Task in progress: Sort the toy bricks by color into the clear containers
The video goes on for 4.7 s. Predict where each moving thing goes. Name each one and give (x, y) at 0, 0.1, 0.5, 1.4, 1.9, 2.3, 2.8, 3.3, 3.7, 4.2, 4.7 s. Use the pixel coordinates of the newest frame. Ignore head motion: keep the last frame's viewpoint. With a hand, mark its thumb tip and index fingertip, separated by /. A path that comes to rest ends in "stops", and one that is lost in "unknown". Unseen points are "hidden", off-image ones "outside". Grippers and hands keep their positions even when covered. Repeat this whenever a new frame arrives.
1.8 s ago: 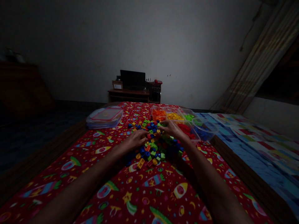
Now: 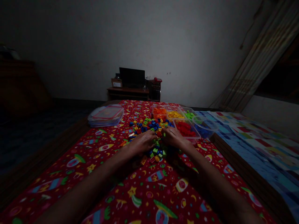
left hand: (153, 144)/(156, 143) (152, 142)/(155, 139) (152, 146)/(156, 143) (154, 140)/(154, 138) (153, 139)/(153, 137) (151, 137)/(151, 135) (153, 135)/(151, 138) (152, 136)/(152, 136) (151, 139)/(154, 137) (156, 135)/(155, 130) (158, 131)/(156, 130)
right hand: (166, 137)/(162, 133) (165, 140)/(162, 136) (164, 144)/(157, 138) (165, 139)/(159, 134) (162, 141)/(162, 143) (155, 152)/(154, 151) (158, 138)/(155, 133) (159, 138)/(156, 133) (161, 133)/(161, 137) (159, 135)/(155, 131) (156, 137)/(153, 132)

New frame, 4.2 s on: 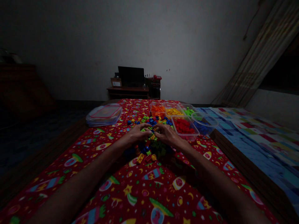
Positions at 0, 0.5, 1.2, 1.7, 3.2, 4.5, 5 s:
handful of green toy bricks: (155, 131) (154, 132) (162, 125) hidden hidden hidden hidden
handful of yellow toy bricks: hidden hidden hidden hidden (158, 124) (156, 126) (157, 131)
left hand: (153, 133)/(152, 128) (155, 128)/(153, 128) (143, 114)/(145, 112) (130, 126)/(133, 126) (143, 130)/(146, 129) (141, 133)/(145, 129) (144, 135)/(143, 135)
right hand: (155, 133)/(152, 129) (153, 135)/(150, 130) (161, 130)/(157, 128) (190, 104)/(190, 104) (156, 120)/(157, 123) (156, 124)/(155, 124) (150, 126)/(154, 127)

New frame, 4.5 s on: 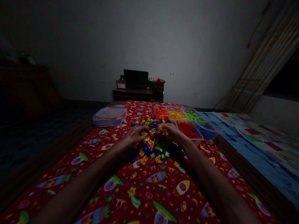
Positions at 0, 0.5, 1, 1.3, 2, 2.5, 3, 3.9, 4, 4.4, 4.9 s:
handful of yellow toy bricks: (161, 129) (161, 133) (153, 133) (155, 135) (156, 140) (174, 114) hidden hidden hidden hidden hidden
left hand: (145, 135)/(149, 131) (148, 137)/(147, 137) (153, 134)/(150, 126) (153, 131)/(151, 120) (155, 141)/(160, 123) (140, 118)/(140, 113) (138, 130)/(139, 129) (142, 136)/(144, 134) (142, 135)/(144, 131) (144, 134)/(147, 131) (141, 135)/(145, 130)
right hand: (160, 127)/(159, 126) (155, 128)/(158, 129) (151, 131)/(152, 134) (151, 130)/(152, 134) (150, 139)/(151, 138) (172, 115)/(174, 113) (173, 108)/(173, 107) (161, 131)/(160, 127) (159, 130)/(162, 125) (163, 132)/(159, 129) (161, 135)/(159, 136)

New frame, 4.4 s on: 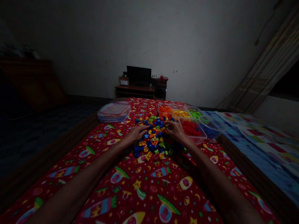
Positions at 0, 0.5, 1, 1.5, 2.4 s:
red toy brick: hidden hidden (147, 141) (149, 131) hidden
left hand: (148, 131)/(150, 127) (145, 132)/(149, 127) (145, 141)/(148, 141) (149, 134)/(148, 134) (156, 136)/(160, 121)
right hand: (166, 129)/(163, 126) (164, 132)/(163, 133) (164, 120)/(163, 125) (156, 126)/(158, 131) (151, 131)/(154, 135)

